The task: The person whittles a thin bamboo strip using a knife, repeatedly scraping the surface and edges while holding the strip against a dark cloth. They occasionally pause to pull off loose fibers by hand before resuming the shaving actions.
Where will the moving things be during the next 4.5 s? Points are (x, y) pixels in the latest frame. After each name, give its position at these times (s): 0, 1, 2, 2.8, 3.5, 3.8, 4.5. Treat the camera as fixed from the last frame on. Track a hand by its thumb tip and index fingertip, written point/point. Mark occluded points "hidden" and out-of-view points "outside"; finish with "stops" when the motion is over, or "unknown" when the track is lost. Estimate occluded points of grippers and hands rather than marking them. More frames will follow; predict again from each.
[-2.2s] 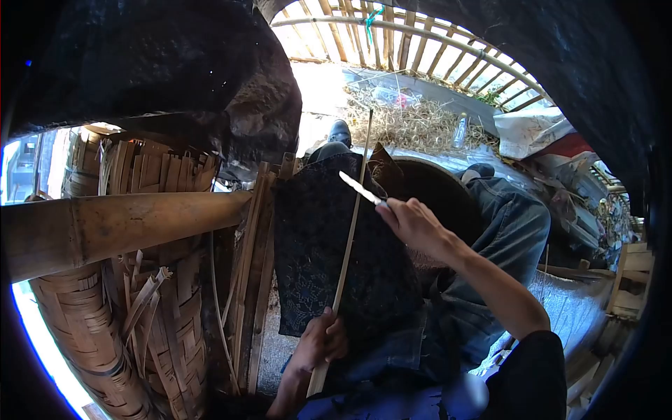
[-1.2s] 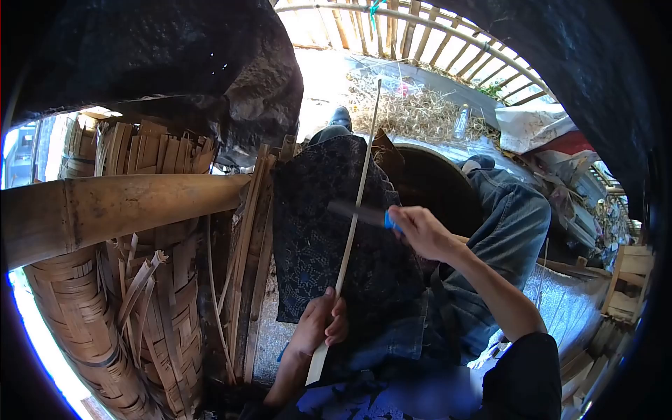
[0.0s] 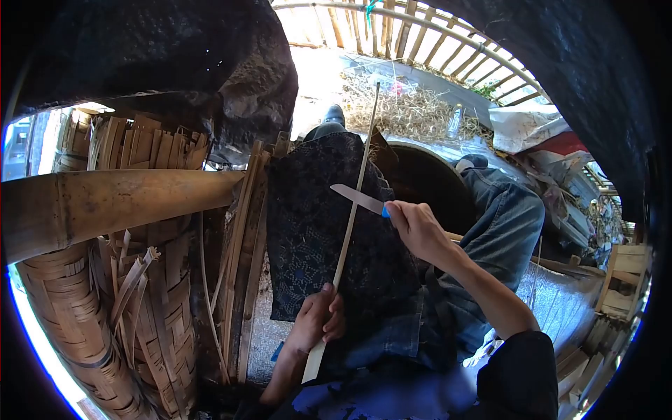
knife with blue handle: (376, 206) (374, 248) (379, 217) (365, 218) (373, 192) (373, 187) (369, 203)
thin bamboo strip: (350, 228) (350, 230) (357, 231) (340, 222) stops
left hand: (325, 282)/(333, 311) (336, 281)/(341, 306) (334, 288)/(343, 314) (319, 288)/(330, 308) (328, 290)/(330, 309) (325, 290)/(330, 309) (331, 294)/(323, 301)
right hand: (387, 213)/(393, 225) (381, 255)/(405, 264) (386, 226)/(400, 236) (370, 223)/(392, 236) (374, 196)/(392, 212) (373, 190)/(389, 209) (368, 206)/(391, 225)

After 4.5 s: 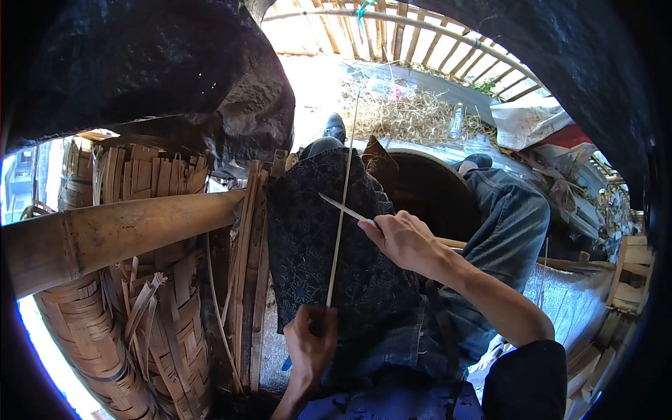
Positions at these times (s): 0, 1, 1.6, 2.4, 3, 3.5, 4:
knife with blue handle: (364, 219) (361, 157) (373, 124) (357, 246) (343, 239) (347, 202) (355, 222)
thin bamboo strip: (338, 239) (337, 240) (336, 211) (328, 231) (319, 238) (327, 249) (326, 244)
left hand: (331, 310)/(324, 316) (328, 321)/(324, 333) (318, 295)/(329, 306) (310, 305)/(332, 325) (306, 308)/(314, 332) (307, 336)/(310, 361) (302, 330)/(303, 355)
right hand: (363, 223)/(388, 239) (364, 160)/(387, 178) (370, 127)/(365, 157) (362, 254)/(380, 255) (346, 246)/(369, 248) (348, 209)/(373, 218) (356, 227)/(378, 235)

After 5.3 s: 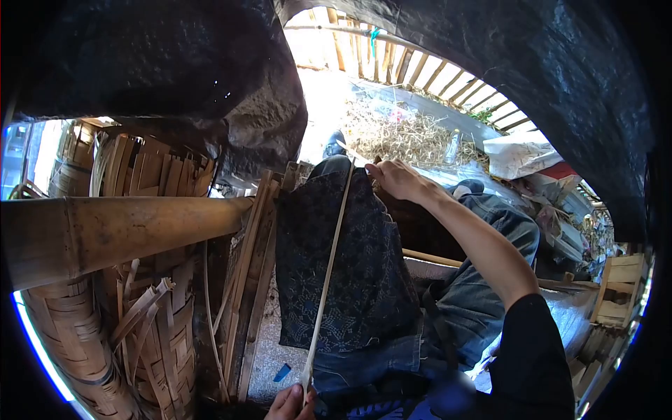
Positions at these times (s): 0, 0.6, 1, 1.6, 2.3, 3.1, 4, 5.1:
knife with blue handle: (366, 162) (402, 159) (428, 144) (403, 167) (431, 147) (396, 227) (379, 274) (372, 270)
thin bamboo strip: (324, 293) (339, 295) (343, 289) (344, 292) (355, 273) (349, 255) (364, 257) (347, 256)
left hand: (294, 386)/(311, 397) (296, 379)/(308, 390) (306, 386)/(321, 399) (300, 376)/(316, 385) (313, 369)/(327, 383) (328, 315)/(348, 330) (354, 307)/(359, 307) (334, 303)/(352, 319)
right hand: (368, 166)/(386, 182) (402, 164)/(414, 170) (424, 140)/(430, 150) (403, 174)/(412, 175) (426, 142)/(429, 156) (406, 235)/(414, 238) (383, 283)/(403, 285) (374, 279)/(396, 285)

